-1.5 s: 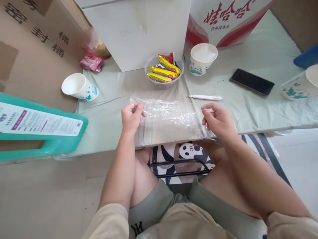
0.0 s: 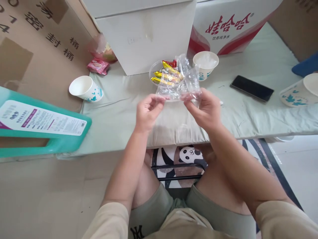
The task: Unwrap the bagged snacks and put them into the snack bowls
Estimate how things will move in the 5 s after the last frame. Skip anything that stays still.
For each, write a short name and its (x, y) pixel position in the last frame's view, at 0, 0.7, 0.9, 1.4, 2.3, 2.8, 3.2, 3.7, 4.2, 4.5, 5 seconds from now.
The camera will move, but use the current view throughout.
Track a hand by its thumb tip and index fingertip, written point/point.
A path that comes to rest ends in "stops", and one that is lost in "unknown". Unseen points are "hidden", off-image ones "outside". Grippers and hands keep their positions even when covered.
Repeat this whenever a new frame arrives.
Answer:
clear plastic bag: (179, 83) (172, 113) (173, 114) (172, 124) (170, 117) (169, 116) (173, 116) (162, 105) (178, 108) (184, 106) (184, 112)
left hand: (169, 104)/(165, 104) (169, 131)/(167, 128) (167, 134)/(173, 121) (160, 115)/(169, 112) (162, 117)/(161, 115) (161, 118)/(155, 107) (170, 130)/(174, 118) (155, 109)/(158, 109) (169, 109)/(170, 111) (174, 109)/(174, 102) (171, 106)/(171, 110)
right hand: (183, 103)/(184, 104) (180, 127)/(178, 127) (179, 127)/(178, 131) (177, 139)/(178, 143) (179, 117)/(180, 104) (180, 119)/(172, 120) (181, 118)/(175, 114) (186, 110)/(187, 95) (180, 113)/(180, 113) (192, 110)/(185, 103) (198, 106)/(193, 111)

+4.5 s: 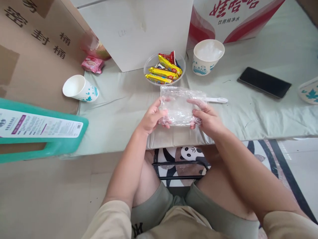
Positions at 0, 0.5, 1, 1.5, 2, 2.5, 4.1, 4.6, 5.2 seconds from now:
clear plastic bag: (181, 107) (181, 114) (186, 95) (212, 56) (208, 54) (209, 51) stops
clear plastic bag: (93, 64) (93, 64) (93, 64) (93, 64) (93, 64) (93, 64) (93, 64) (92, 69) (123, 88)
pink snack packet: (93, 64) (93, 64) (93, 64) (93, 64) (93, 64) (93, 64) (93, 64) (92, 69) (123, 88)
left hand: (169, 111)/(170, 102) (166, 108)/(167, 112) (167, 97)/(166, 89) (213, 54)/(205, 60) (207, 53)/(212, 54) unknown
right hand: (189, 111)/(183, 102) (196, 108)/(191, 113) (195, 100)/(196, 99) (225, 75)/(219, 78) (227, 74)/(221, 78) (225, 77)/(220, 83) (72, 71)/(67, 75) (99, 85)/(92, 84) (112, 93)/(110, 87)

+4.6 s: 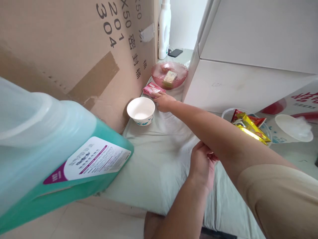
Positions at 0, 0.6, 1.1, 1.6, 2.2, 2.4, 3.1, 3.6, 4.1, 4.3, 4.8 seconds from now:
clear plastic bag: (153, 90) (182, 119) (208, 161) (288, 181) (251, 155) (250, 154) (232, 151) (242, 172) (232, 170) (238, 169) (237, 170)
pink snack packet: (153, 90) (183, 120) (209, 161) (302, 185) (267, 159) (267, 159) (256, 160) (261, 181) (256, 184) (256, 181) (261, 182)
white utility knife: (306, 174) (306, 174) (306, 174) (306, 174) (286, 165) (309, 163) (293, 176) (288, 170) stops
left hand: (215, 152)/(213, 149) (248, 178)/(245, 173) outside (304, 187)/(277, 175) (297, 170)/(261, 149) (299, 173)/(262, 148) (284, 172)/(246, 152) (266, 188)/(257, 168) (224, 161)/(224, 161) (210, 157)/(210, 155) (222, 158)/(223, 159)
right hand: (158, 108)/(151, 104) (186, 127)/(181, 118) (218, 179)/(204, 154) outside/(282, 170) (300, 172)/(287, 166) outside/(300, 175) (309, 188)/(290, 181) (293, 186)/(276, 171) (291, 193)/(279, 191) outside/(303, 183) (299, 197)/(283, 188)

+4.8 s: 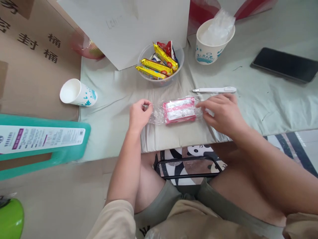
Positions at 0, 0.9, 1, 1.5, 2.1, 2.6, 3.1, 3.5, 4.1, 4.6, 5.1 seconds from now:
clear plastic bag: (175, 111) (174, 117) (174, 118) (173, 116) (172, 122) (168, 120) (171, 122) (170, 123) (169, 122) (172, 123) (173, 123)
pink snack packet: (180, 112) (176, 110) (175, 112) (190, 106) (142, 23) (138, 45) (143, 49) (146, 53) (143, 51) stops
pink snack packet: hidden (175, 107) (175, 108) (192, 104) (145, 19) (137, 42) (141, 45) (143, 47) (139, 41) (188, 21) (177, 35)
left hand: (151, 107)/(152, 107) (156, 103)/(155, 108) (158, 103)/(157, 108) (150, 101)/(151, 105) (150, 103)/(149, 109) (151, 105)/(147, 110) (153, 105)/(150, 110) (152, 104)/(149, 110) (153, 104)/(149, 110) (155, 103)/(152, 110) (155, 104)/(152, 111)
right hand: (204, 110)/(196, 109) (188, 117)/(180, 108) (185, 120)/(175, 107) (190, 112)/(182, 98) (140, 8)/outside (125, 30)/(132, 31) unknown

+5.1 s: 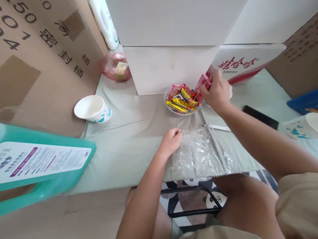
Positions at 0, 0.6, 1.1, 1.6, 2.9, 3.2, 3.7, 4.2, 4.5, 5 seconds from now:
clear plastic bag: (199, 151) (197, 153) (187, 144) (175, 148) (204, 147) (201, 141) (198, 134) (199, 135) (201, 136) (202, 141)
pink snack packet: (203, 87) (200, 96) stops
left hand: (180, 132)/(178, 138) (178, 129)/(176, 136) (170, 132)/(169, 131) (146, 125)/(145, 122) (171, 158)/(171, 160) (166, 143)/(165, 147) (179, 147)/(176, 145) (175, 139)/(173, 143) (176, 136)/(172, 141) (173, 135)/(169, 139)
right hand: (203, 85)/(206, 81) (206, 100)/(206, 106) (208, 134)/(209, 122) (206, 147)/(197, 143) (235, 151)/(236, 143) (235, 146)/(238, 147) (229, 129)/(232, 130) (229, 130)/(228, 134) (232, 128)/(229, 134) (233, 129)/(231, 134)

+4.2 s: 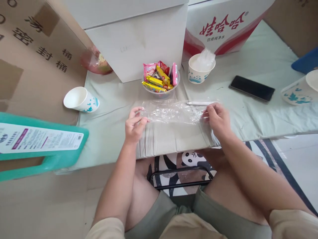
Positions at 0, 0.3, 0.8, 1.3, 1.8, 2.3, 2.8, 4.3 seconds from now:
clear plastic bag: (173, 113) (174, 113) (174, 119) (176, 117) (178, 124) (182, 129) (177, 129) (180, 131)
left hand: (146, 118)/(148, 123) (143, 114)/(146, 121) (138, 113)/(144, 120) (151, 116)/(148, 124) (154, 121)/(152, 122) (149, 134)/(149, 141) (145, 132)/(147, 138) (167, 129)/(172, 122)
right hand: (205, 104)/(206, 110) (206, 102)/(207, 109) (207, 103)/(208, 108) (206, 107)/(207, 110) (206, 106)/(208, 108) (215, 108)/(213, 117) (205, 110)/(208, 119) (178, 145)/(174, 130)

